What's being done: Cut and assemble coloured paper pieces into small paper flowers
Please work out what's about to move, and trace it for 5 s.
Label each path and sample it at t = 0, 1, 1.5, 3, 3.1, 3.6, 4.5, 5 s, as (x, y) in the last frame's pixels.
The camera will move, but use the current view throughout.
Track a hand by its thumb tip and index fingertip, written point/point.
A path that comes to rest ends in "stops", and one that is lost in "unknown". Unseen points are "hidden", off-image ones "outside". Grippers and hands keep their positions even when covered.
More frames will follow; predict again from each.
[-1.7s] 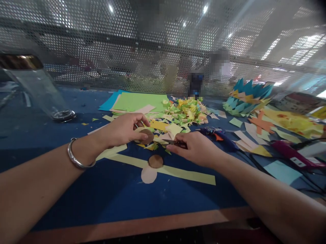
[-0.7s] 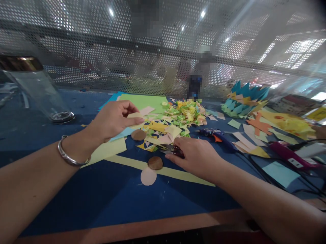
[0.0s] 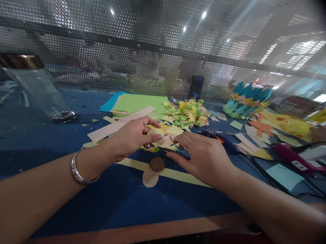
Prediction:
yellow paper cutout: (156, 136) (163, 141) (163, 140) (169, 143) (170, 142) (164, 135) (164, 140) (168, 138)
left hand: (166, 136)/(161, 129) (174, 145)/(171, 141) (172, 145)/(170, 142) (169, 145)/(171, 140) (169, 146)/(171, 141) (166, 138)/(162, 137) (172, 133)/(166, 135) (172, 134)/(165, 137)
right hand: (170, 153)/(175, 145) (174, 143)/(176, 146) (172, 142)/(175, 146) (173, 148)/(178, 150) (174, 149)/(181, 151) (181, 144)/(182, 145) (172, 149)/(168, 148) (175, 143)/(175, 145)

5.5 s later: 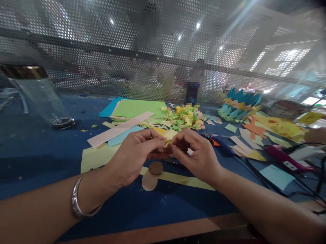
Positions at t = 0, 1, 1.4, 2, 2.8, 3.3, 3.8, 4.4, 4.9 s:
yellow paper cutout: (168, 142) (165, 142) (169, 142) (168, 142) (167, 141) (166, 141) (168, 144) (165, 145) (151, 151)
left hand: (170, 141)/(165, 144) (167, 138)/(162, 142) (171, 140)/(167, 141) (170, 145)/(167, 143) (170, 146)/(166, 142) (173, 145)/(169, 148) (175, 151)/(167, 166) (166, 145)/(161, 154) (151, 145)/(149, 144)
right hand: (173, 147)/(175, 148) (174, 149)/(171, 148) (174, 147)/(174, 148) (171, 146)/(174, 145) (172, 144)/(173, 145) (172, 144)/(173, 144) (173, 145)/(175, 147) (169, 144)/(173, 149) (172, 152)/(173, 156)

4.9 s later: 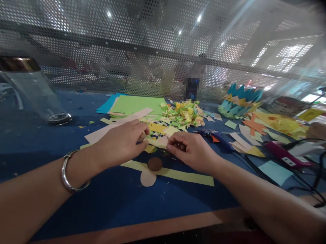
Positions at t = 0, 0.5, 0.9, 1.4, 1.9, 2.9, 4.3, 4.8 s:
pale pink paper cutout: (148, 178) (148, 178) (148, 178) (150, 177) (147, 179) (160, 142) (166, 142) (165, 145)
left hand: (149, 141)/(148, 140) (154, 169)/(153, 164) (150, 143)/(153, 138) (154, 168)/(155, 162) (150, 169)/(154, 170) (164, 138)/(162, 141) (171, 145)/(170, 135) (164, 147)/(165, 150)
right hand: (171, 148)/(172, 152) (172, 151)/(172, 153) (172, 158)/(174, 158) (170, 154)/(172, 155) (170, 152)/(171, 154) (171, 149)/(168, 146) (171, 144)/(172, 144) (171, 145)/(172, 147)

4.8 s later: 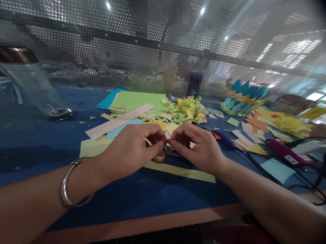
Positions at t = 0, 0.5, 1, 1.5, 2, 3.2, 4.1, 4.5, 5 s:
left hand: (166, 143)/(167, 146) (165, 147)/(165, 149) (163, 150)/(161, 152) (167, 144)/(164, 149) (165, 144)/(170, 138) (173, 135)/(168, 131) (173, 140)/(170, 135) (174, 143)/(170, 133) (173, 144)/(170, 137)
right hand: (173, 142)/(174, 143) (175, 147)/(178, 149) (177, 149)/(177, 149) (176, 144)/(178, 144) (174, 149)/(174, 149) (175, 141)/(175, 141) (173, 140)/(174, 138) (172, 141)/(174, 141) (172, 142)/(175, 143)

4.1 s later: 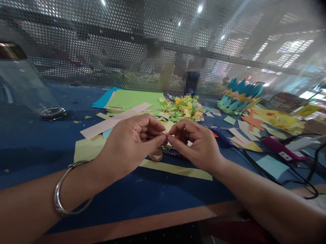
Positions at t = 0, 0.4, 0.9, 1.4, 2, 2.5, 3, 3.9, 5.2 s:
yellow paper cutout: hidden hidden hidden (150, 144) (163, 128) (161, 134) (163, 139) (162, 143) (161, 144)
left hand: (169, 139)/(166, 133) (170, 142)/(167, 132) (169, 143)/(166, 136) (145, 146)/(148, 146) (163, 130)/(166, 133) (157, 138)/(158, 139) (165, 139)/(160, 132) (163, 139)/(158, 132) (163, 141)/(158, 132)
right hand: (169, 139)/(171, 137) (169, 140)/(171, 140) (168, 141)/(171, 142) (170, 135)/(175, 138) (174, 134)/(176, 133) (175, 135)/(177, 135) (170, 140)/(171, 140) (168, 137)/(169, 137) (170, 140)/(170, 140)

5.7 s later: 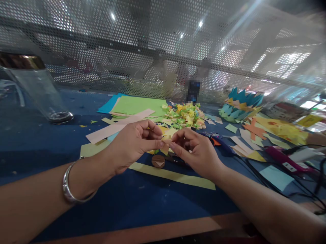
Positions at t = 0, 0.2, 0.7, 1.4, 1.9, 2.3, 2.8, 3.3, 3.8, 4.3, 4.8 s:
yellow paper cutout: (165, 147) (166, 146) (167, 141) (168, 137) (166, 139) (168, 141) (158, 135) (159, 136) (161, 135) (163, 136) (166, 138)
pale pink paper cutout: (166, 142) (167, 142) (168, 142) (169, 137) (166, 139) (168, 140) (158, 135) (160, 136) (161, 135) (164, 136) (167, 138)
blue hot glue gun: (219, 140) (219, 140) (219, 140) (219, 140) (219, 140) (219, 140) (217, 139) (216, 137) (238, 119) (227, 124) (210, 142)
left hand: (169, 143)/(161, 136) (171, 144)/(161, 135) (174, 140)/(161, 132) (171, 137)/(161, 131) (170, 141)/(161, 133) (168, 141)/(168, 142) (160, 134)/(156, 133) (161, 136)/(157, 135) (160, 134)/(158, 134) (163, 136)/(160, 135) (165, 138)/(163, 140)
right hand: (170, 145)/(173, 144) (170, 144)/(173, 144) (172, 142)/(175, 143) (177, 136)/(178, 143) (176, 136)/(177, 142) (174, 137)/(176, 139) (191, 134)/(193, 136) (220, 147)/(224, 145) (242, 127)/(240, 133) (229, 130)/(227, 138) (204, 154)/(208, 164)

